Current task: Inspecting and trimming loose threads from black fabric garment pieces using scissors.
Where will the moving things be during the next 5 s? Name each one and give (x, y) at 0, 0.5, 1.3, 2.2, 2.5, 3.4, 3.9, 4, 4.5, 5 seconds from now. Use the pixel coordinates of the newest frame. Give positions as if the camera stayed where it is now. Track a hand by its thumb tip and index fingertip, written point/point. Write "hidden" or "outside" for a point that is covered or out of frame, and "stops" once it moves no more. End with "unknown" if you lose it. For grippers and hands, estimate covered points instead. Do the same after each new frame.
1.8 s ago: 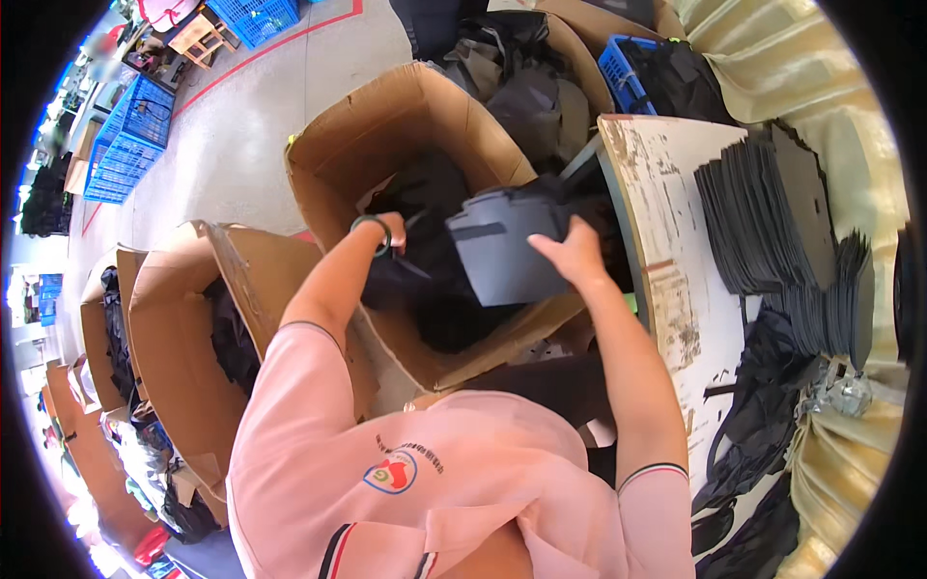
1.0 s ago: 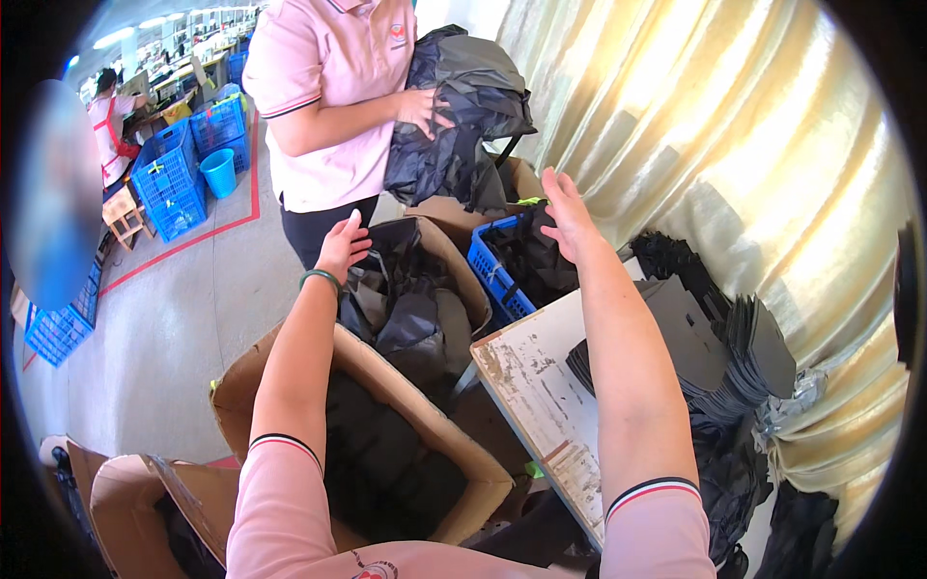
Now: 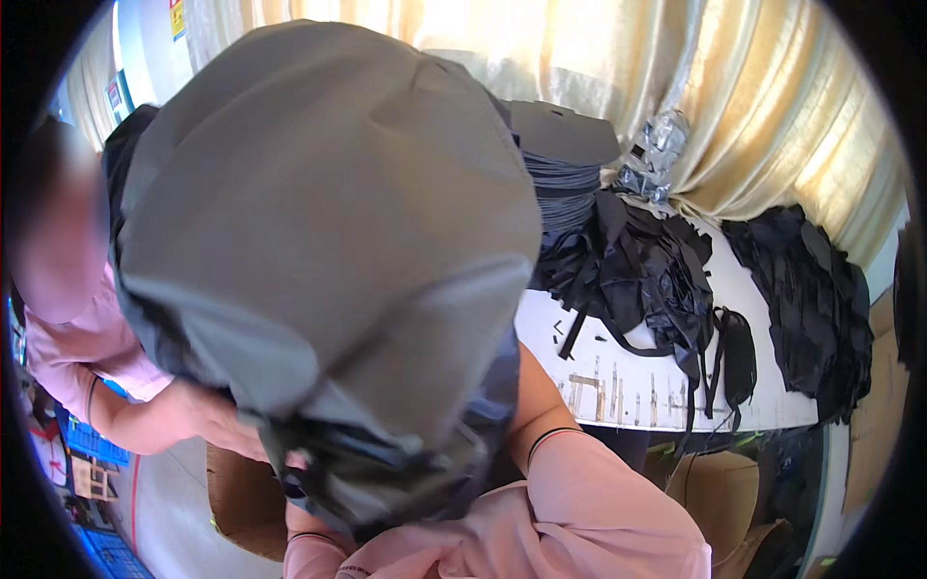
bundle of olive and black fabric pieces: (326, 261) (592, 270) (679, 263) (682, 282) stops
scissors with wrapped handles: hidden hidden hidden hidden hidden hidden (547, 507) (551, 494) (566, 433) (553, 376)
left hand: (303, 373)/(318, 363) (585, 324)/(583, 311) (680, 235)/(661, 231) (538, 398)/(529, 389) (514, 385)/(499, 342) (519, 395)/(512, 354) (518, 385)/(513, 349) (517, 385)/(515, 350) (550, 439)/(538, 385) (563, 408)/(550, 378)
right hand: (437, 289)/(421, 285) (667, 353)/(643, 334) (727, 285)/(720, 284) (753, 302)/(763, 288) (590, 464)/(585, 462) (515, 523)/(509, 524) (563, 498)/(559, 498) (570, 486)/(563, 486) (578, 450)/(571, 439) (551, 426)/(558, 392)

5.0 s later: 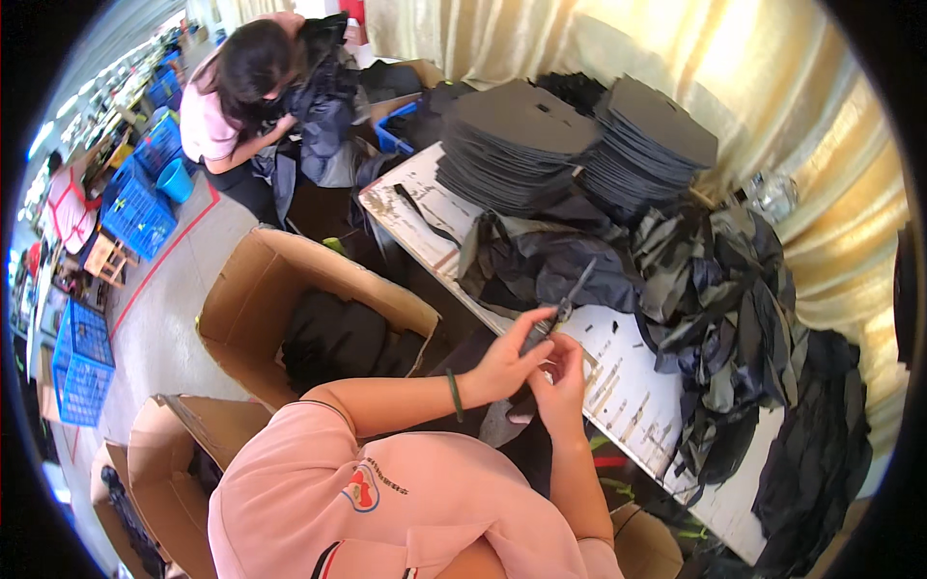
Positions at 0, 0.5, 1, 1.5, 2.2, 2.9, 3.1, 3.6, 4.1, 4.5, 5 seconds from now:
scissors with wrapped handles: (556, 316) (647, 286) (740, 450) (679, 461) (695, 345) (685, 405) (674, 415) (676, 395) (550, 344) stops
olive and black fabric shell: (543, 263) (547, 269) (588, 348) (558, 383) (508, 371) (542, 383) (541, 383) (537, 397) (515, 395) stops
left hand: (549, 348)/(553, 315) (471, 264)/(458, 253) (394, 297)/(398, 292) (456, 368)/(452, 352) (385, 282)/(379, 285) (499, 300)/(506, 284) (498, 300)/(498, 287) (480, 311)/(482, 295) (486, 327)/(481, 316) (490, 331)/(488, 321) (494, 332)/(489, 323)
right hand: (530, 363)/(554, 336) (620, 297)/(648, 289) (702, 446)/(721, 441) (659, 455)/(674, 453) (662, 366)/(681, 353) (660, 416)/(676, 411) (656, 422)/(673, 415) (656, 412)/(679, 404) (556, 380)/(580, 348) (550, 376)/(569, 345) (556, 378)/(578, 353)

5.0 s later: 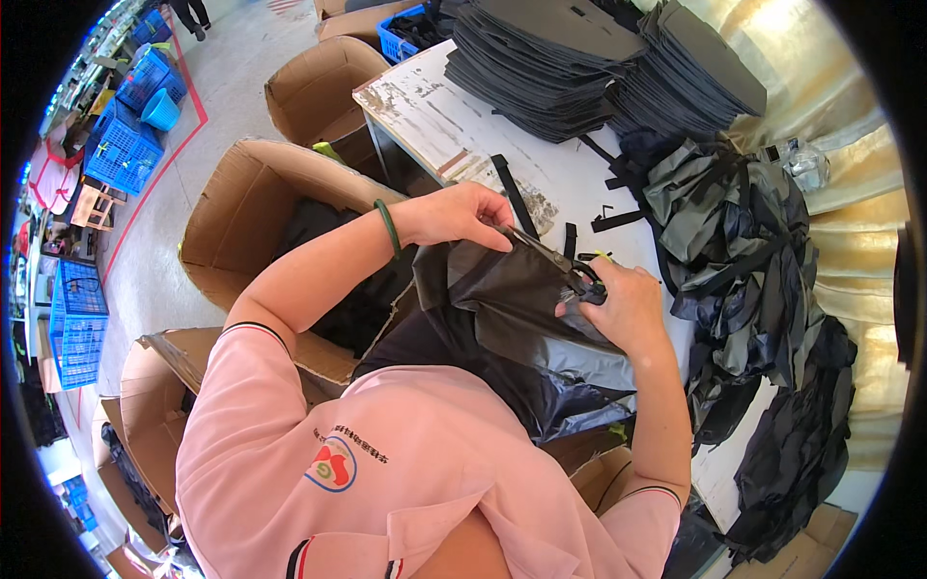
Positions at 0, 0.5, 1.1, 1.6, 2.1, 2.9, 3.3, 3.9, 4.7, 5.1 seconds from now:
scissors with wrapped handles: (565, 266) (568, 275) (566, 284) (649, 329) (608, 345) (617, 344) (641, 350) (650, 344) (815, 321) (692, 314)
olive and black fabric shell: (521, 326) (522, 331) (519, 334) (554, 278) (554, 261) (543, 264) (532, 262) (445, 215) hidden hidden
olive and black fabric shell: hidden hidden hidden hidden hidden hidden hidden hidden (782, 303) (743, 341)
left hand: (508, 249)/(502, 238) (510, 263)/(513, 229) (509, 271)/(515, 237) (557, 134)/(570, 116) (561, 338)/(580, 328) (449, 213)/(433, 210) (428, 207)/(454, 199) (292, 87)/(308, 83) (447, 25)/(446, 14) (677, 208)/(661, 234)
right hand: (573, 310)/(601, 285) (580, 316)/(597, 286) (584, 319)/(596, 299) (620, 347)/(642, 341) (601, 362)/(614, 345) (608, 361)/(617, 339) (624, 350)/(634, 350) (623, 346)/(633, 347) (795, 329)/(807, 338) (649, 331)/(672, 322)

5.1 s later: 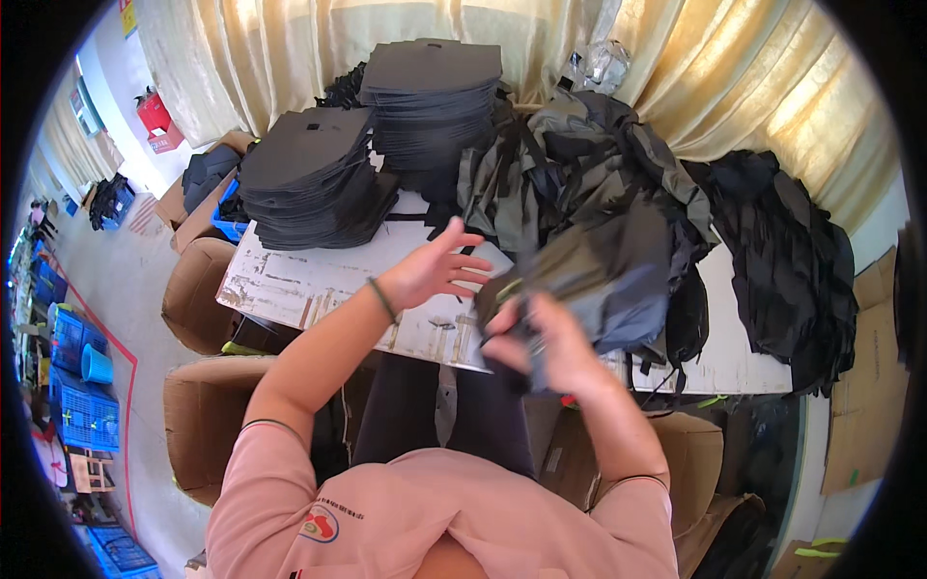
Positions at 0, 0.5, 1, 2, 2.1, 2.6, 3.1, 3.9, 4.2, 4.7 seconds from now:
scissors with wrapped handles: (524, 304) (664, 303) (735, 279) (559, 328) (570, 326) (524, 325) (436, 341) (431, 347) (436, 350) (435, 355)
olive and black fabric shell: (594, 282) (541, 404) (473, 323) (447, 364) (447, 364) (435, 379) (419, 396) (417, 399) stops
left hand: (461, 229)/(482, 250) (463, 425)/(484, 408) (337, 357)/(324, 349) (366, 354)/(363, 343) (359, 354)/(355, 343) (351, 353)/(346, 343) (367, 356)/(363, 352) (372, 359)/(368, 354) (373, 367)/(370, 343) (374, 373)/(372, 344)
right hand: (496, 346)/(509, 325) (582, 366)/(609, 326) (677, 322)/(697, 291) (560, 344)/(560, 325) (565, 343)/(568, 326) (535, 343)/(529, 321) (447, 377)/(465, 335) (450, 370)/(458, 342) (453, 381)/(460, 344) (459, 374)/(457, 351)

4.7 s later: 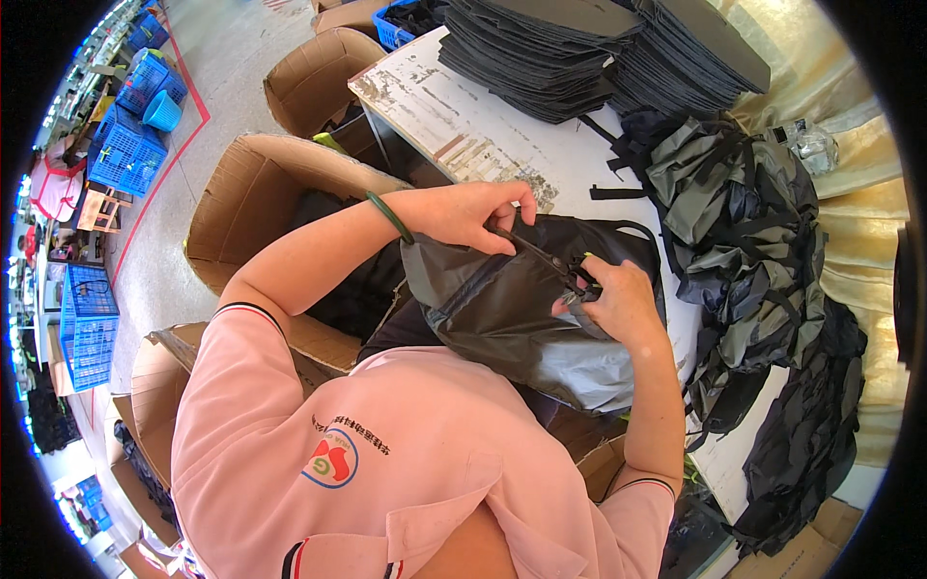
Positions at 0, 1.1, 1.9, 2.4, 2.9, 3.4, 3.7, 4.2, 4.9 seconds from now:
scissors with wrapped handles: (568, 274) (580, 394) (599, 391) (687, 336) (826, 320) (884, 301) hidden hidden (690, 327)
olive and black fabric shell: (524, 310) (557, 289) (547, 271) (306, 32) hidden hidden hidden hidden hidden
olive and black fabric shell: hidden hidden hidden hidden (808, 280) (841, 277) (841, 295) (781, 249) (569, 290)
left hand: (507, 253)/(523, 224) (538, 222)/(550, 212) (513, 358)/(544, 344) (242, 3)/outside (403, 39)/(408, 26) (635, 267)/(654, 237) (721, 201)/(732, 157) (547, 116)/(606, 111) (563, 198)/(567, 174)
right hand: (576, 307)/(592, 285) (567, 401)/(583, 385) (576, 390)/(587, 386) (649, 337)/(662, 336) (810, 325)/(821, 331) (855, 286)/(865, 289) unknown

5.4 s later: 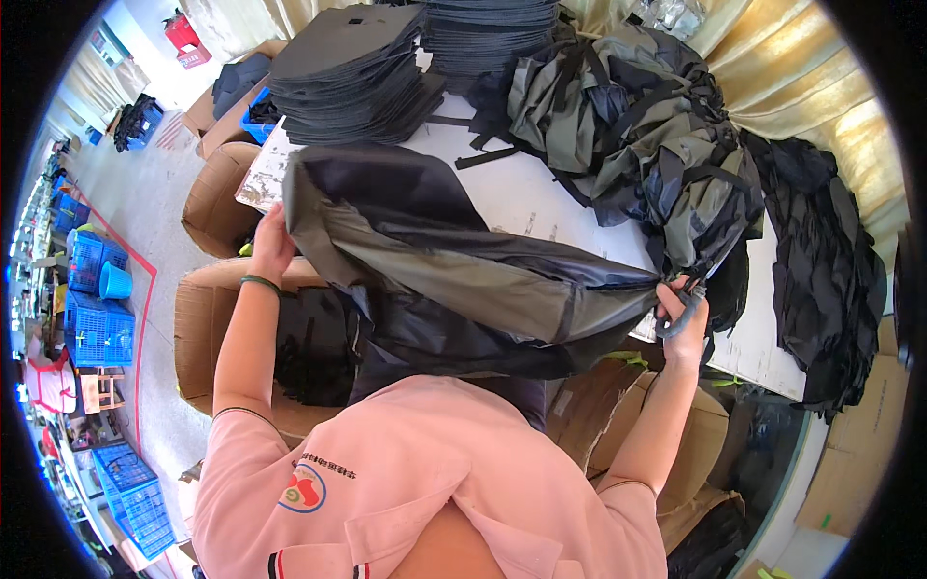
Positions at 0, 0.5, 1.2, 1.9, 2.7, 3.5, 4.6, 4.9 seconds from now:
scissors with wrapped handles: (687, 297) (611, 268) (661, 258) (647, 267) (479, 212) (467, 217) (608, 242) (617, 258)
olive and black fabric shell: (463, 268) (477, 278) (479, 265) (459, 275) (435, 279) (441, 286) (471, 279) (473, 281)
left hand: (287, 201)/(294, 195) (424, 215)/(428, 203) (373, 187)/(375, 178) (383, 208)/(384, 199) (397, 213)/(401, 211) (413, 235)/(414, 222) (558, 241)/(554, 220) (556, 265)/(557, 252)
right hand: (660, 288)/(673, 286) (609, 280)/(616, 258) (626, 270)/(646, 261) (623, 274)/(636, 265) (495, 234)/(485, 203) (482, 253)/(508, 211) (590, 258)/(601, 251) (608, 278)/(626, 264)

